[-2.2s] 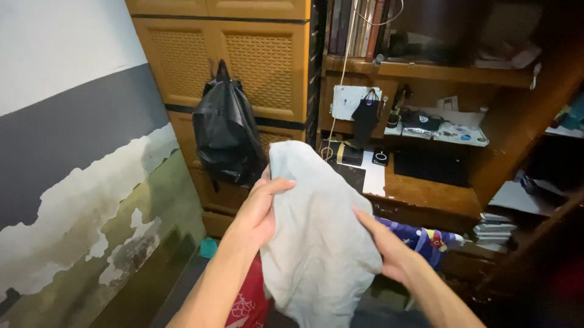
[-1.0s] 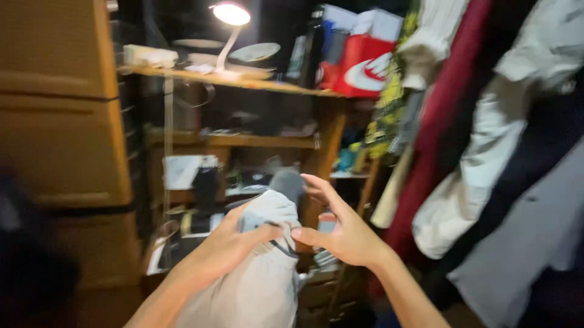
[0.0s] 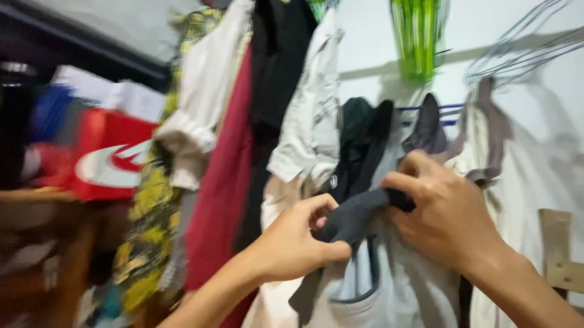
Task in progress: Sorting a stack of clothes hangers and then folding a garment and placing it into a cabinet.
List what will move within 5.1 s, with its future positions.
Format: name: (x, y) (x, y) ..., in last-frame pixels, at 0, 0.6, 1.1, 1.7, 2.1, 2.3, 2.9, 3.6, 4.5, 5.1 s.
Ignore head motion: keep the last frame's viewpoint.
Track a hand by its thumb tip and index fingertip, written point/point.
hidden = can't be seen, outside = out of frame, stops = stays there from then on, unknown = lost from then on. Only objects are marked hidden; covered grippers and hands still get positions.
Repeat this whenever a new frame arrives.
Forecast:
light grey shorts with dark waistband: (383, 269) (439, 189) (435, 154) (425, 172) (417, 157) (424, 173) (381, 273) outside hidden hidden
left hand: (350, 254)/(335, 235) (371, 168)/(365, 152) (360, 153)/(354, 141) (367, 162)/(362, 138) (368, 155)/(371, 153) (360, 167)/(359, 168) (329, 183)/(334, 179) (202, 180)/(207, 198) unknown
right hand: (393, 210)/(384, 186) (468, 101)/(474, 98) (447, 63)/(456, 56) (414, 111)/(418, 93) (439, 67)/(436, 62) (463, 101)/(456, 109) (478, 302)/(530, 321) outside unknown

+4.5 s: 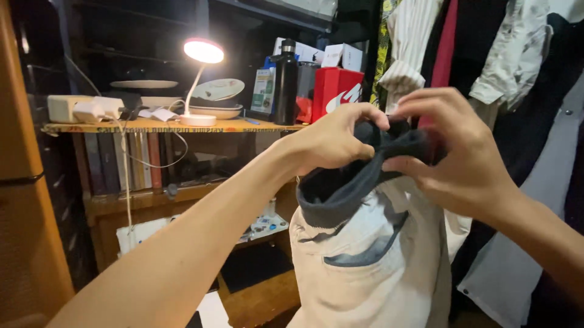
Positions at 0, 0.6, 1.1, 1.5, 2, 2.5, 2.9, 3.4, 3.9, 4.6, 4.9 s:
light grey shorts with dark waistband: (374, 241) (383, 235) (358, 240) (325, 229) (311, 286) (278, 309) outside outside outside outside outside
brown woven-pattern cabinet door: (26, 260) (26, 260) (26, 260) (26, 260) (26, 260) (26, 260) (26, 260) (26, 260) (26, 260) (26, 260) outside
left hand: (373, 157)/(386, 132) (329, 211)/(328, 200) (345, 179)/(321, 156) (322, 136)/(318, 128) (258, 226)/(266, 211) (224, 286)/(225, 246) (216, 270)/(222, 253) outside outside outside unknown
right hand: (388, 165)/(395, 128) (373, 148)/(390, 123) (379, 150)/(389, 140) (355, 220)/(363, 226) (333, 235)/(324, 225) (318, 252)/(318, 228) (246, 301)/(248, 253) (172, 276)/(178, 282) outside outside outside

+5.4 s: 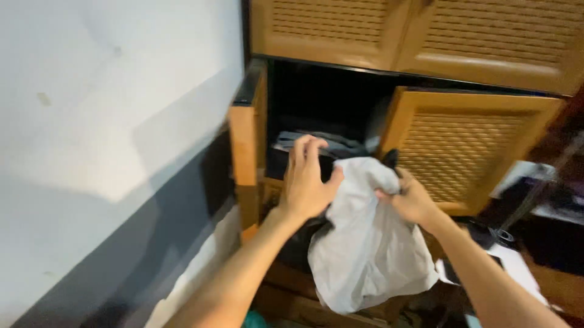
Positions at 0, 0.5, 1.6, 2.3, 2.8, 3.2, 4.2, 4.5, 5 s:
light grey shorts with dark waistband: (370, 237) outside (462, 280) (388, 261) (353, 273) (373, 277) outside outside outside
brown woven-pattern cabinet door: (465, 150) (548, 182) (579, 192) stops
brown woven-pattern cabinet door: (272, 196) (272, 196) (272, 196) (289, 214) (256, 230) stops
brown woven-pattern cabinet door: (370, 229) (370, 229) (370, 229) (370, 229) (370, 229) (379, 223) (457, 277) stops
left hand: (340, 171)/(323, 142) (582, 256)/(516, 230) (360, 224)/(338, 209) (322, 254)/(299, 251) (294, 268)/(281, 276) (348, 223)/(334, 204) outside/(446, 321) (510, 310)/(521, 318) outside
right hand: (375, 192)/(388, 174) (579, 315)/(580, 290) (480, 234)/(471, 238) (394, 230)/(395, 235) (367, 245)/(369, 248) (391, 250)/(392, 257) (526, 305)/(519, 315) outside outside

